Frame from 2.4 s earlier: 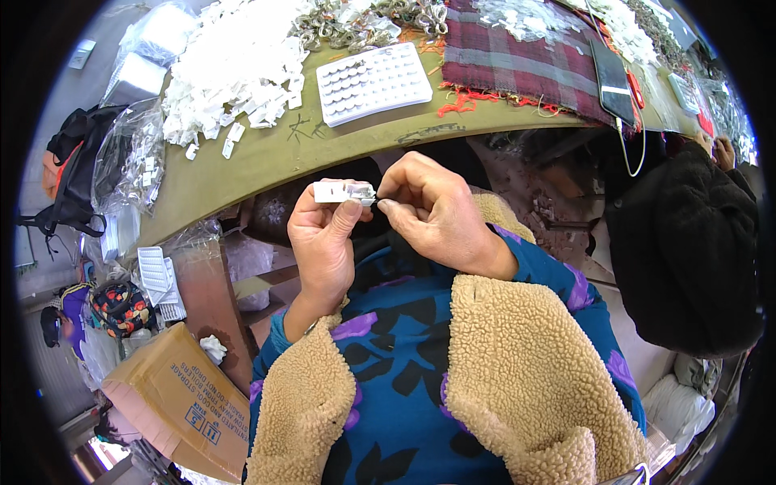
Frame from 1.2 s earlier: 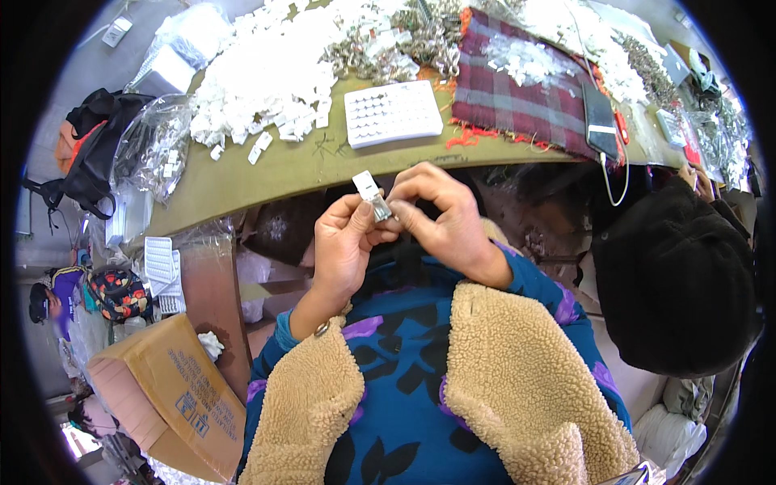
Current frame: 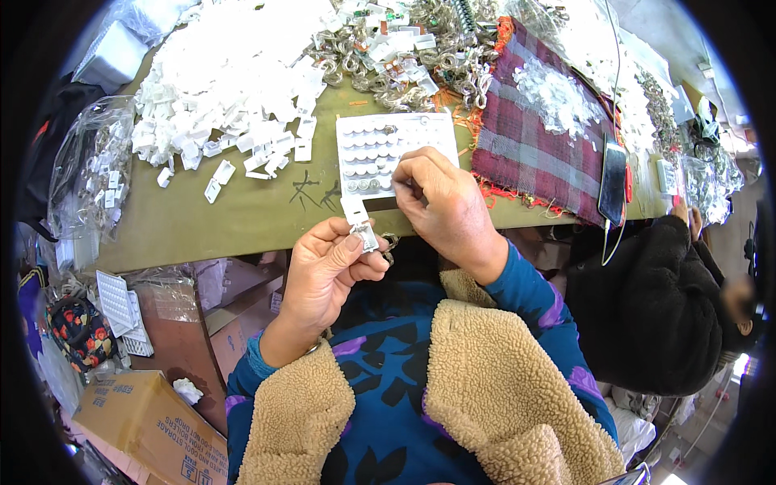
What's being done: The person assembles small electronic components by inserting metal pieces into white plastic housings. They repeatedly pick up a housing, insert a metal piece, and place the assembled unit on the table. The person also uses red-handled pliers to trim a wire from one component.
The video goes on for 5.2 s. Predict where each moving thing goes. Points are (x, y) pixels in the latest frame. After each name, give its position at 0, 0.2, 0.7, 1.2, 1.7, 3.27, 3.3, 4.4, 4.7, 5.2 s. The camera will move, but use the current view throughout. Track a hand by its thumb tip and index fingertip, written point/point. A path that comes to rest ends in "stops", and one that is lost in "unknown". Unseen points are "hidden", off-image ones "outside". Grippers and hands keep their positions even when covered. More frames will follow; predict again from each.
white plastic housing with coiled wire: (360, 224) (360, 223) (357, 218) (367, 223) (373, 235) (343, 224) (342, 224) (360, 218) (350, 222) (340, 233)
left hand: (351, 234)/(366, 225) (350, 234)/(367, 224) (345, 228)/(365, 216) (350, 238)/(366, 223) (354, 251)/(371, 235) (345, 234)/(356, 219) (345, 234)/(356, 219) (352, 233)/(363, 224) (337, 231)/(348, 224) (336, 240)/(346, 228)
right hand: (401, 185)/(398, 173) (401, 170)/(395, 156) (407, 158)/(396, 145) (389, 236)/(389, 227) (391, 244)/(385, 219) (436, 143)/(437, 139) (435, 144)/(436, 140) (379, 239)/(383, 230) (368, 250)/(374, 242) (379, 264)/(375, 244)

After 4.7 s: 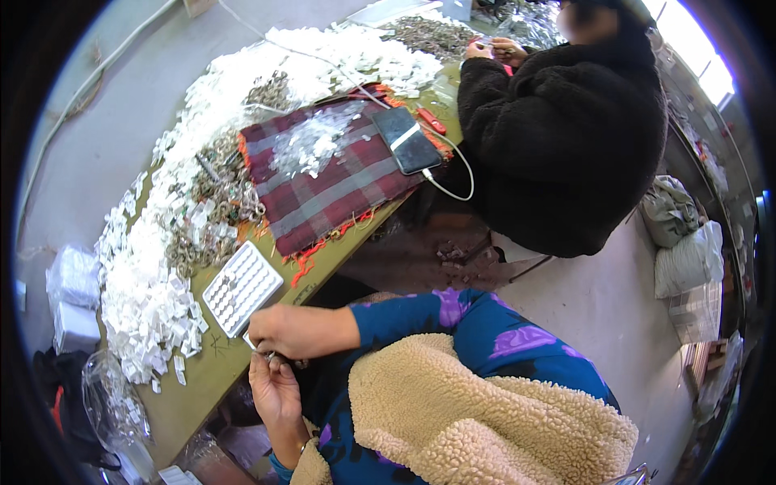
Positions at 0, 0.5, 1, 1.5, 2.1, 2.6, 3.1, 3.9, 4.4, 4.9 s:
white plastic housing with coiled wire: (257, 344) (252, 356) (267, 348) (259, 366) (274, 363) (302, 348) (304, 349) (302, 346) (278, 357) (277, 364)
left hand: (253, 355)/(258, 346) (251, 361)/(255, 350) (275, 355)/(279, 350) (247, 368)/(259, 363) (256, 366)/(270, 354) (287, 351)/(296, 339) (291, 350)/(299, 338) (289, 347)/(300, 336) (265, 365)/(273, 344) (265, 367)/(273, 350)
right hand: (265, 354)/(266, 347) (261, 358)/(260, 348) (265, 352)/(269, 342) (277, 375)/(276, 365) (252, 271)/(249, 265) (334, 195)/(331, 192) (334, 177)/(325, 176) (322, 197)/(321, 192) (280, 342)/(276, 337) (284, 357)/(276, 352)

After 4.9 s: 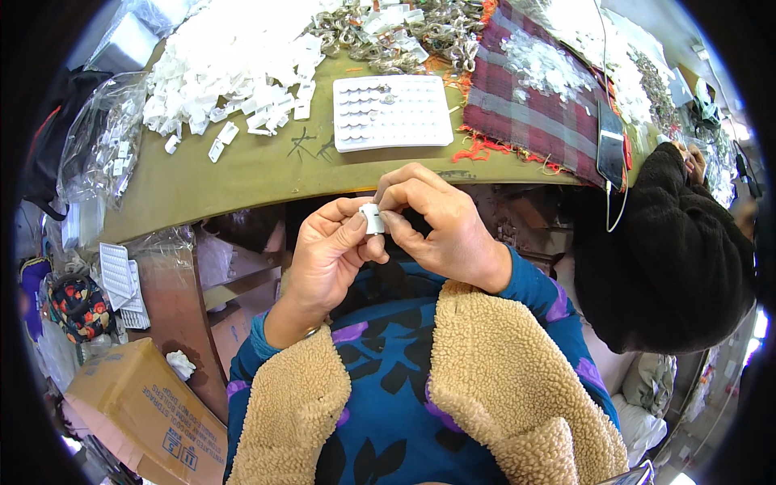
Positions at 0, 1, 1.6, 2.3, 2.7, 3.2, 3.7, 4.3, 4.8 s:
white plastic housing with coiled wire: (372, 219) (213, 166) (284, 219) (277, 163) (277, 161) (252, 162) (304, 205) (342, 225) (320, 210)
white hinged plastic housing: hidden (227, 142) (349, 207) (288, 145) (286, 143) (260, 140) (322, 187) (359, 207) (342, 196)
coiled light wire with small circuit board: hidden hidden hidden (391, 63) (393, 48) outside (359, 168) (375, 172) (407, 194)
left hand: (352, 212)/(375, 201) (235, 151)/(221, 147) (318, 218)/(325, 196) (303, 144)/(292, 132) (301, 145)/(291, 134) (276, 142)/(278, 127) (326, 193)/(342, 172) (368, 221)/(378, 195) (360, 208)/(356, 182)
right hand: (389, 219)/(390, 208) (378, 227)/(371, 214) (369, 222)/(375, 217) (389, 52)/(397, 46) (393, 36)/(401, 27) outside (369, 174)/(353, 143) (375, 177)/(366, 169) (393, 210)/(387, 188)

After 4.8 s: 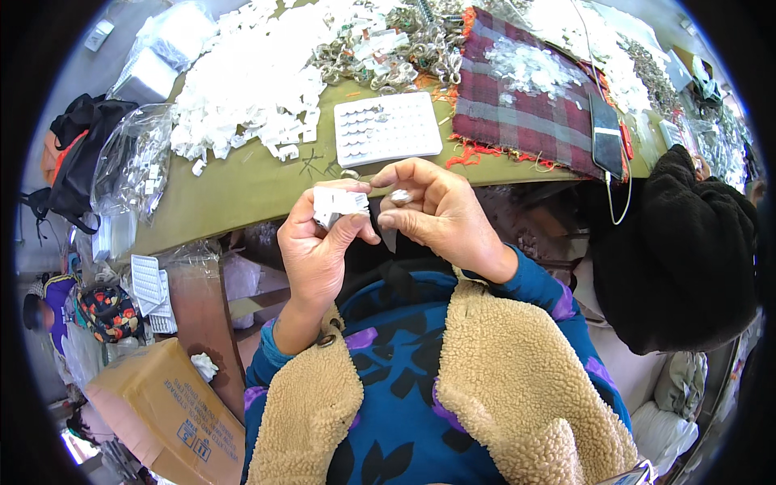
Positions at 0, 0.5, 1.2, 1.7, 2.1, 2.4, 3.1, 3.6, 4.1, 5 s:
white plastic housing with coiled wire: (324, 216) (353, 224) (353, 242) (354, 240) (341, 224) (343, 221) (351, 228) (351, 223) (353, 227) (337, 233)
white hinged plastic housing: (342, 202) (375, 210) (364, 240) (376, 238) (347, 208) (347, 206) (367, 213) (362, 209) (363, 211) (351, 219)
coiled light wire with small circuit board: (399, 198) (392, 209) (403, 245) (391, 229) (379, 211) (376, 210) (383, 222) hidden hidden hidden
left hand: (357, 211)/(354, 191) (388, 224)/(381, 205) (381, 237)/(370, 216) (378, 234)/(375, 219) (365, 215)/(360, 203) (362, 213)/(361, 202) (364, 220)/(369, 215) (355, 215)/(366, 204) (367, 218)/(368, 208) (361, 225)/(357, 215)
right hand: (387, 212)/(381, 194) (397, 220)/(381, 174) (389, 213)/(384, 217) (391, 229)/(389, 216) (382, 217)/(381, 199) (395, 223)/(385, 213) (384, 219)/(384, 218) (381, 233)/(380, 214) (383, 228)/(384, 219) (393, 232)/(393, 225)

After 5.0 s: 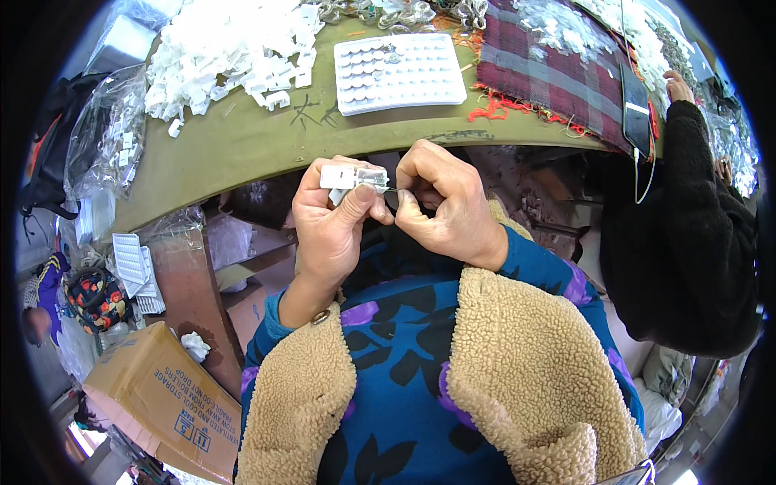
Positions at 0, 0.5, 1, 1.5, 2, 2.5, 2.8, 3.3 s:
white plastic housing with coiled wire: (337, 195) (338, 201) (338, 194) (344, 184) (326, 168) (324, 165) (323, 163) (339, 172)
white hinged plastic housing: (354, 178) (359, 183) (350, 176) (368, 156) (353, 144) (351, 140) (350, 133) (363, 140)
coiled light wire with small circuit board: hidden hidden (419, 235) (400, 206) (380, 177) (372, 177) (377, 172) (384, 174)
left hand: (367, 186)/(362, 173) (379, 191)/(368, 179) (351, 180)/(362, 164) (364, 174)/(374, 161) (336, 155)/(353, 147) (334, 152)/(355, 142) (331, 146)/(351, 136) (349, 159)/(361, 141)
right hand: (404, 193)/(405, 185) (398, 188)/(408, 180) (389, 187)/(386, 186) (380, 175)/(385, 162) (391, 108)/(378, 92) (387, 103)/(364, 87) (385, 109)/(363, 96) (389, 162)/(369, 140)

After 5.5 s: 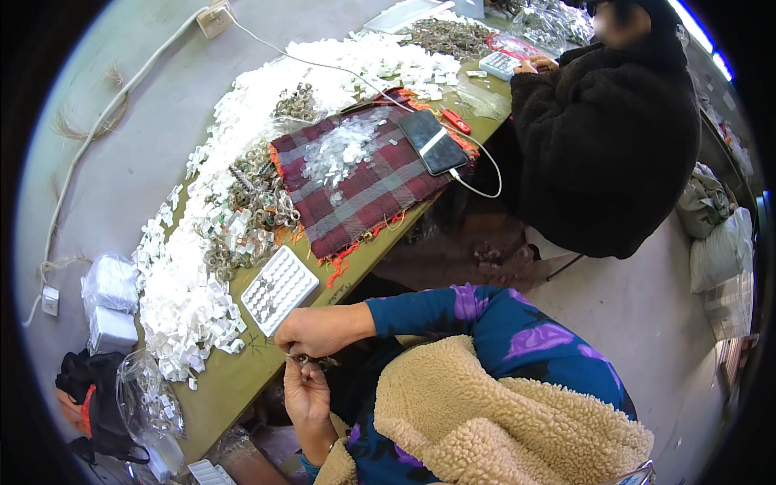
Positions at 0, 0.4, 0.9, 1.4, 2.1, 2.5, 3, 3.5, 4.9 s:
white hinged plastic housing: (291, 352) (280, 356) (283, 358) (297, 365) (303, 363) (304, 376) (315, 364) (320, 357) (333, 353)
coiled light wire with small circuit board: (323, 363) (319, 366) (315, 370) (327, 371) (328, 379) (328, 385) (332, 369) (336, 354) (350, 357)
left hand: (284, 360)/(289, 352) (275, 364)/(282, 356) (275, 367)/(284, 359) (282, 368)/(290, 360) (308, 370)/(310, 366) (287, 378)/(304, 368) (298, 362)/(314, 359) (301, 356)/(316, 351) (317, 352)/(328, 346)
right hand: (295, 355)/(295, 352) (300, 384)/(293, 368) (292, 365)/(294, 358) (303, 370)/(301, 360) (299, 362)/(305, 361) (317, 381)/(295, 372) (323, 370)/(319, 361) (353, 192)/(341, 189) (347, 196)/(343, 196)

